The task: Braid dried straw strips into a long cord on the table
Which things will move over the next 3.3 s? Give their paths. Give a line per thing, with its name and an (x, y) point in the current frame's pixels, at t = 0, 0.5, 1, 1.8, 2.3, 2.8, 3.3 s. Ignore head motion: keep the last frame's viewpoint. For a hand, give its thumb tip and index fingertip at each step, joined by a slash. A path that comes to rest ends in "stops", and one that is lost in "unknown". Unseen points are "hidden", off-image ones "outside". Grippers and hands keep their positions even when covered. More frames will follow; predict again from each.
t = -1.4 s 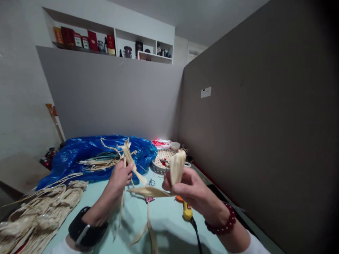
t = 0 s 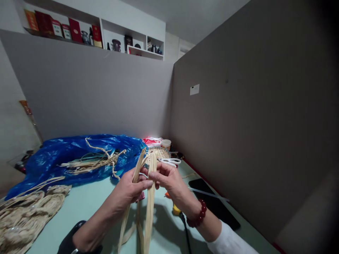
single dried straw strip: (150, 198) (143, 201) (141, 202) (157, 187) (158, 192) (144, 198) (141, 197)
bunch of split straw strips: (132, 187) (132, 183) (134, 181) (109, 170) (111, 181) (132, 187) (132, 190)
left hand: (156, 178)/(150, 175) (152, 177)/(148, 181) (151, 180)/(148, 183) (119, 159)/(115, 162) (121, 166)/(121, 164) (155, 179)/(149, 178) (153, 180)/(150, 179)
right hand: (150, 172)/(149, 174) (145, 179)/(149, 179) (147, 178)/(148, 182) (162, 187)/(161, 187) (159, 170)/(158, 172) (149, 175)/(150, 182) (147, 180)/(150, 182)

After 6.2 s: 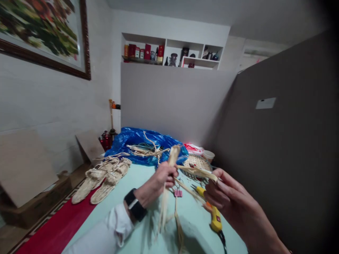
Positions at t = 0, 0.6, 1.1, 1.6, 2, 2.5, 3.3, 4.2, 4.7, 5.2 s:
single dried straw strip: (199, 173) (297, 202) (303, 211) (269, 197) (223, 194) (187, 204) (193, 198) (191, 209) stops
bunch of split straw strips: (167, 182) (191, 187) (233, 176) (243, 194) (253, 211) stops
braided straw cord: (176, 200) (176, 200) (176, 200) (176, 200) (176, 200) (176, 200) (176, 200) (178, 185) stops
left hand: (178, 163)/(179, 167) (216, 167)/(216, 168) (260, 181)/(261, 185) (259, 191)/(261, 196) (216, 203)/(216, 209) (177, 210)/(172, 217) (177, 199)/(175, 206) (183, 204)/(181, 208) (180, 206)/(179, 213) (184, 208)/(183, 212)
right hand: (218, 179)/(218, 184) (299, 184)/(310, 192) (303, 188)/(300, 193) (280, 186)/(274, 190) (234, 185)/(228, 188) (221, 178)/(213, 169) (190, 196)/(189, 210) (182, 209)/(188, 218) stops

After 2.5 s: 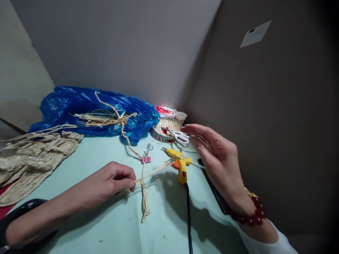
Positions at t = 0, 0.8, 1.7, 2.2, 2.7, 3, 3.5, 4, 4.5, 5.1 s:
single dried straw strip: (151, 174) (159, 165) (156, 177) (155, 175) (154, 176) (152, 174) (152, 174) (151, 174) (148, 174) (147, 181)
braided straw cord: (139, 157) (139, 157) (145, 151) (144, 150) (144, 151) (145, 151) (144, 151) (144, 152) stops
left hand: (137, 184)/(131, 194) (140, 171)/(139, 176) (147, 174)/(147, 177) (145, 175)/(144, 183) (148, 177)/(148, 180) (148, 174)/(150, 178) (145, 176)/(145, 181) (149, 173)/(147, 177) (151, 174)/(144, 182) (148, 175)/(145, 180)
right hand: (191, 140)/(183, 130) (154, 165)/(153, 179) (145, 180)/(153, 186) (148, 178)/(154, 186) (148, 180)/(155, 187) (150, 179)/(156, 187) (150, 179)/(156, 186) (150, 180)/(156, 186) (150, 182)/(156, 188) (158, 164)/(163, 182)

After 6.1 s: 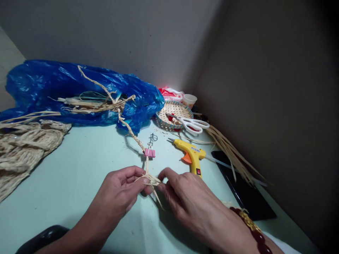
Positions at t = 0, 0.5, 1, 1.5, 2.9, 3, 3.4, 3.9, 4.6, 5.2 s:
left hand: (155, 177)/(151, 184) (155, 180)/(152, 185) (153, 174)/(148, 190) (158, 177)/(157, 187) (151, 178)/(142, 176) (149, 179)/(142, 177) (145, 177)/(144, 183) (150, 201)/(149, 210) (154, 181)/(151, 188) (153, 185)/(146, 197)
right hand: (162, 185)/(164, 191) (166, 181)/(173, 193) (171, 190)/(169, 198) (161, 204)/(151, 195) (146, 178)/(147, 191) (146, 178)/(148, 190) (147, 179)/(150, 187) (146, 178)/(149, 189) (148, 180)/(154, 192) (157, 191)/(164, 202)

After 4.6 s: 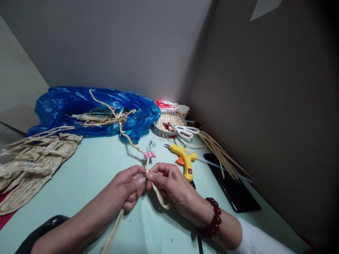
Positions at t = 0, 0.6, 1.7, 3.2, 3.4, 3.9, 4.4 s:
left hand: (151, 176)/(148, 183) (151, 182)/(145, 191) (151, 182)/(149, 185) (140, 179)/(140, 189) (141, 181)/(137, 198) (142, 204)/(151, 202) (152, 176)/(146, 188)
right hand: (145, 174)/(151, 184) (154, 186)/(159, 194) (148, 186)/(151, 185) (148, 179)/(145, 192) (147, 180)/(145, 192) (142, 181)/(142, 193) (147, 180)/(144, 195)

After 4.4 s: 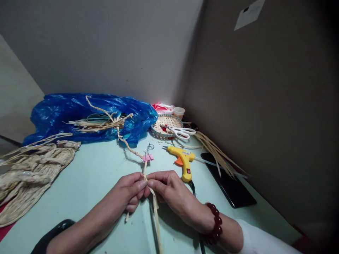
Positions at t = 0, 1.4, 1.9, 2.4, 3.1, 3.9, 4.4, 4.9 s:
braided straw cord: (141, 156) (134, 162) (135, 159) (137, 161) (142, 158) (142, 157) (142, 159) (140, 159)
left hand: (151, 179)/(146, 191) (141, 195)/(143, 190) (140, 191)/(141, 190) (139, 196)/(141, 188) (142, 197)/(142, 209) (150, 182)/(148, 190) (150, 191)/(148, 199) (151, 190)/(149, 198)

